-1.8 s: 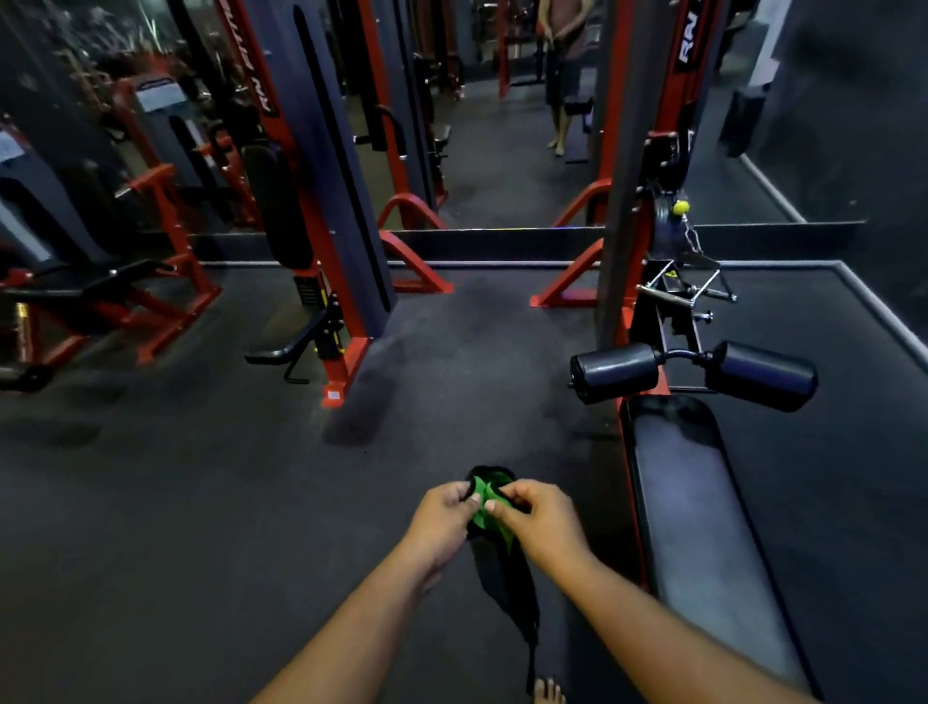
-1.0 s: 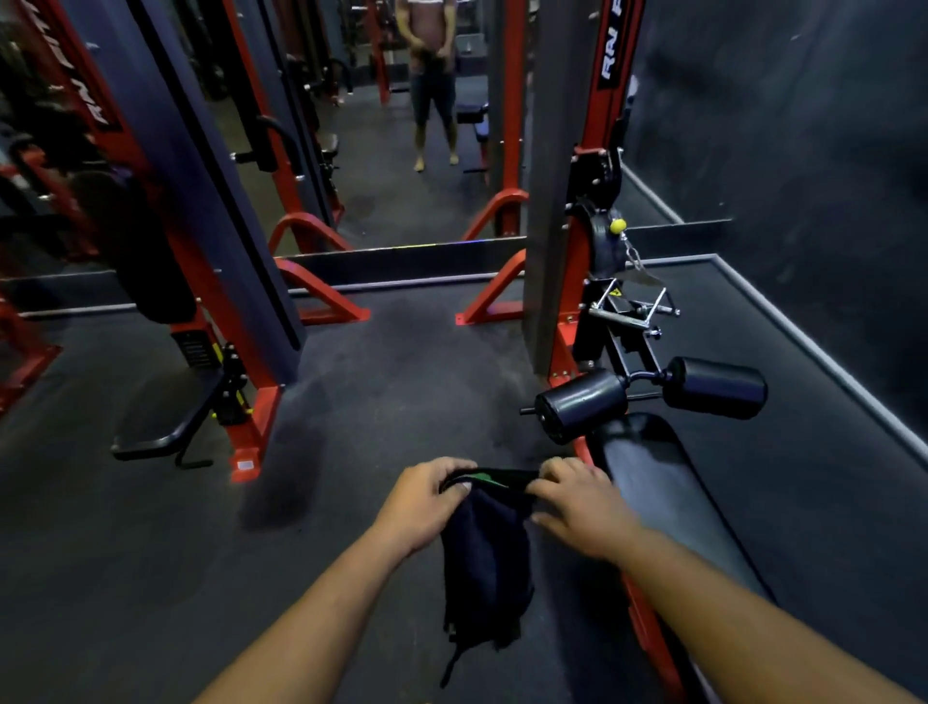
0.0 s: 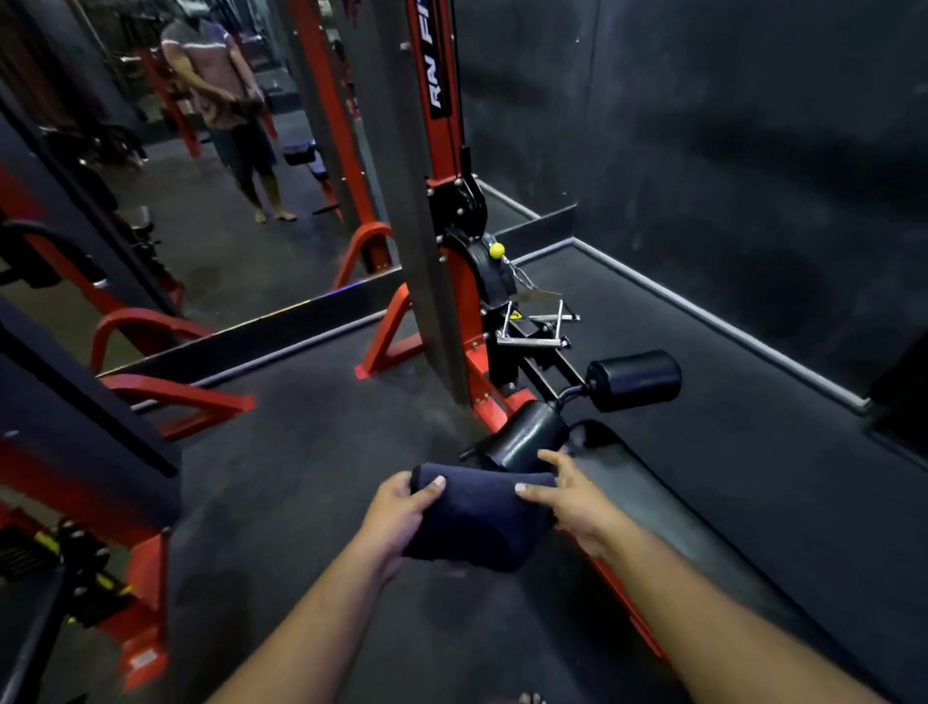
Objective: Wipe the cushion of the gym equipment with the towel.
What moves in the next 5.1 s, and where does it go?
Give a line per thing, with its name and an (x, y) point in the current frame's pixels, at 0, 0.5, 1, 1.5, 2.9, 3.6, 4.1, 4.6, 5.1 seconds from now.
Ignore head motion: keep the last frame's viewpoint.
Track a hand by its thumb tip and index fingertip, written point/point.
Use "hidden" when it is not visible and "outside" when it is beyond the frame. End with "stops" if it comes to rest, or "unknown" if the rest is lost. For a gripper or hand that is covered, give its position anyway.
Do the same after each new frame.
dark blue and green towel: (477, 514) (514, 485) (531, 423) (524, 429) (525, 462) (515, 443) (504, 448) (516, 475) (513, 457)
left hand: (449, 481)/(450, 481) (482, 478)/(471, 466) (507, 422)/(502, 428) (498, 426)/(501, 421) (506, 420)/(508, 415) (498, 414)/(501, 409) (496, 414)/(498, 407) (515, 430)/(512, 413) (511, 428)/(507, 414)
right hand: (514, 495)/(532, 459) (544, 494)/(553, 490) (557, 409)/(595, 404) (508, 427)/(539, 415) (538, 431)/(563, 428) (497, 442)/(504, 421) (485, 455)/(494, 434) (523, 456)/(546, 455) (513, 441)/(539, 434)

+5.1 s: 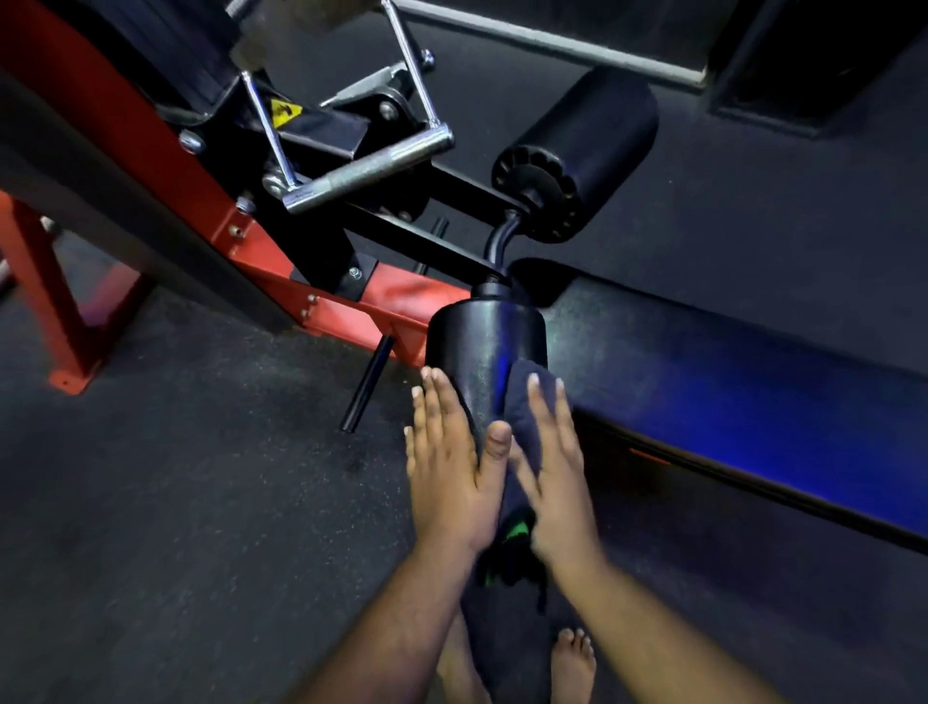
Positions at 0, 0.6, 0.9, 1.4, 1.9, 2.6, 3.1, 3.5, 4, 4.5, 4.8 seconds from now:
dark blue and green towel: (521, 472) (590, 458) (615, 244) (599, 126) (600, 120) (583, 146) (586, 133) (581, 144) (620, 181) (598, 128) (564, 152)
left hand: (497, 429)/(432, 371) (492, 388)/(430, 340) (602, 289)/(535, 218) (574, 228)/(513, 131) (562, 214)/(512, 127) (527, 202)/(503, 136) (559, 218)/(500, 144) (550, 214)/(508, 124) (559, 210)/(504, 130) (568, 204)/(507, 123) (557, 210)/(515, 137)
right hand: (505, 442)/(530, 377) (588, 442)/(553, 396) (620, 219)/(617, 176) (575, 78)/(576, 66) (590, 73)/(608, 55) (578, 118)/(615, 89) (557, 93)/(553, 86) (572, 123)/(580, 90) (645, 125)/(650, 153) (574, 85)/(581, 66) (549, 118)/(538, 110)

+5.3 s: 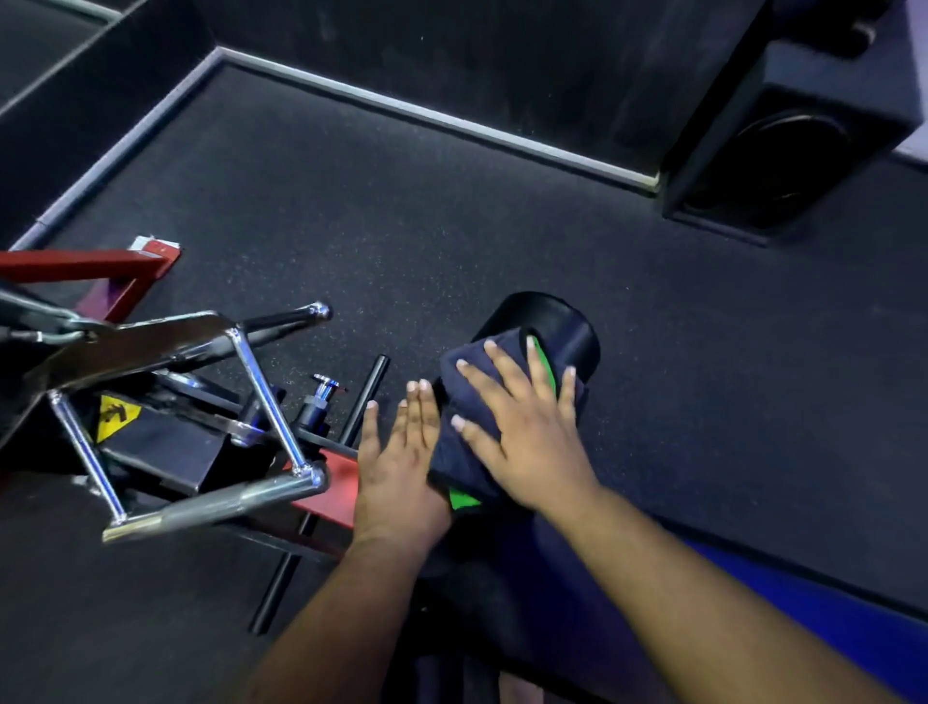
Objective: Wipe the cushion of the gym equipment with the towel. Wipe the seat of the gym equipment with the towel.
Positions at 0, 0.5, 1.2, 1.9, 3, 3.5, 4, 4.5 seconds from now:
dark blue and green towel: (486, 418) (508, 408) (551, 396) (522, 448) hidden hidden hidden hidden
left hand: (460, 465)/(424, 387) (473, 479)/(426, 386) (486, 474)/(419, 383) (472, 493)/(415, 385) unknown
right hand: (462, 418)/(468, 361) (497, 383)/(512, 334) (560, 358)/(592, 345) (551, 472)/(558, 395) unknown

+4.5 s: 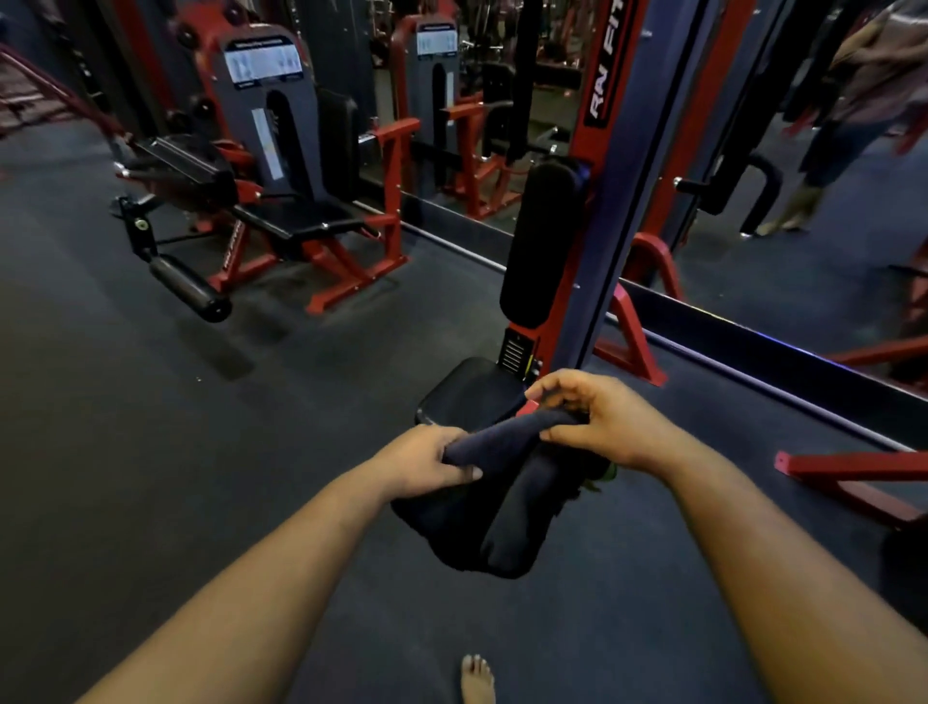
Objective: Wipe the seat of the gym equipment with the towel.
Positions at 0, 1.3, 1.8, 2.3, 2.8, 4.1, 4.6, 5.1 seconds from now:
dark blue and green towel: (496, 491) (431, 270) (479, 215) (528, 172) (563, 168) (534, 274) (522, 302) (558, 191)
left hand: (478, 475)/(467, 464) (432, 244)/(441, 247) (483, 195)/(476, 196) (549, 146)/(549, 154) (557, 141)/(590, 138) (532, 190)/(566, 192) (533, 191)/(565, 198) (540, 172)/(576, 158)
right hand: (546, 436)/(528, 399) (447, 266)/(469, 253) (506, 209)/(510, 212) (538, 157)/(562, 166) (561, 156)/(587, 163) (549, 266)/(559, 282) (533, 299)/(539, 317) (561, 181)/(576, 182)

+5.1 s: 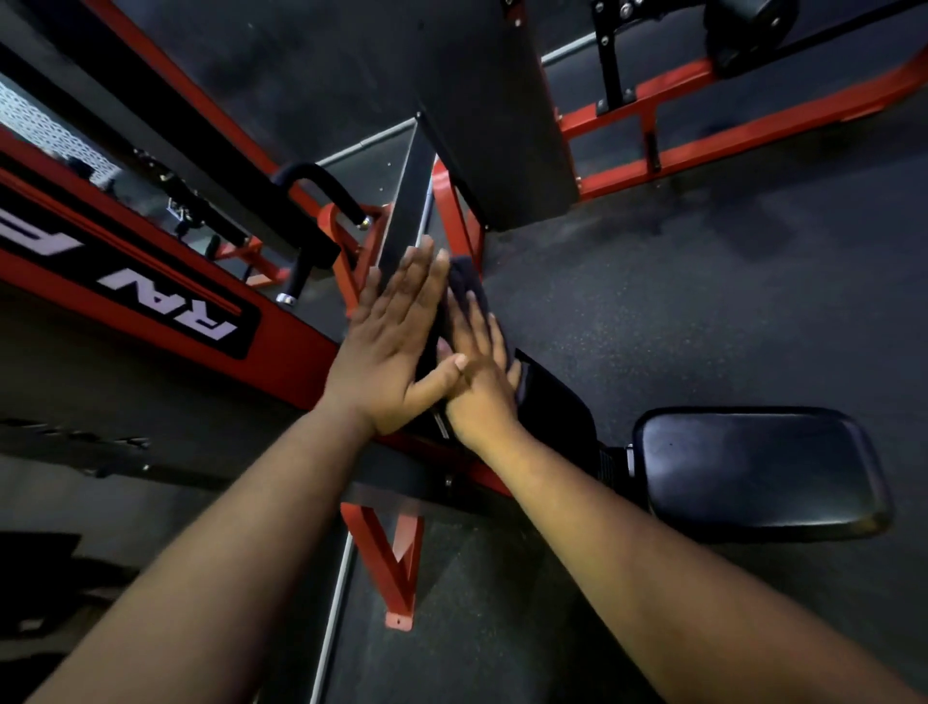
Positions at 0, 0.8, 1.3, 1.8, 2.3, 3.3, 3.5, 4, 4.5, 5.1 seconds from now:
dark blue and green towel: (464, 334) (502, 391) (483, 355) (573, 440) (499, 410) (683, 544) (747, 477) (768, 434) (772, 417) (773, 433)
left hand: (462, 351)/(434, 256) (467, 381)/(478, 351) (458, 398)/(466, 377) (462, 379)/(480, 339) (468, 358)/(447, 288) (612, 468)/(620, 452) (729, 462)/(685, 435) (731, 424)/(713, 410) (764, 426)/(731, 439) (765, 490)/(726, 499)
right hand: (435, 338)/(451, 289) (477, 383)/(493, 336) (475, 337)/(474, 303) (565, 422)/(574, 410) (485, 396)/(489, 371) (695, 462)/(687, 434) (752, 388)/(740, 385) (763, 387)/(753, 375) (753, 389)/(722, 373) (787, 464)/(740, 442)

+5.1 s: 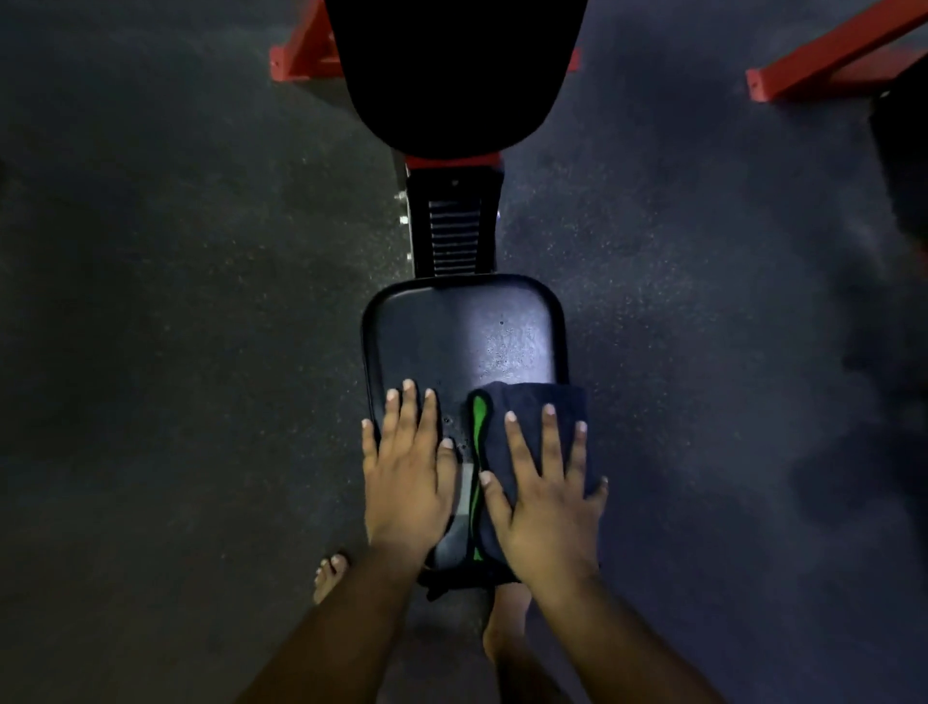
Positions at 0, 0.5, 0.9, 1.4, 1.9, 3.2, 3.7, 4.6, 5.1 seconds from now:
dark blue and green towel: (531, 462) (539, 492) (533, 422) (520, 429) (485, 439) (459, 497) (531, 385) (530, 344) (446, 324)
left hand: (442, 441)/(426, 392) (450, 448)/(427, 391) (454, 452)/(428, 391) (443, 450)/(418, 390) (416, 452)/(391, 401) (390, 492)/(354, 430) (459, 439)/(420, 386) (453, 446)/(424, 384) (398, 451)/(357, 405)
right hand: (484, 474)/(514, 417) (510, 491)/(529, 434) (505, 420)/(520, 368) (485, 437)/(498, 381) (446, 456)/(451, 394) (409, 509)/(422, 441) (514, 371)/(545, 326) (512, 330)/(531, 286) (409, 334)/(413, 279)

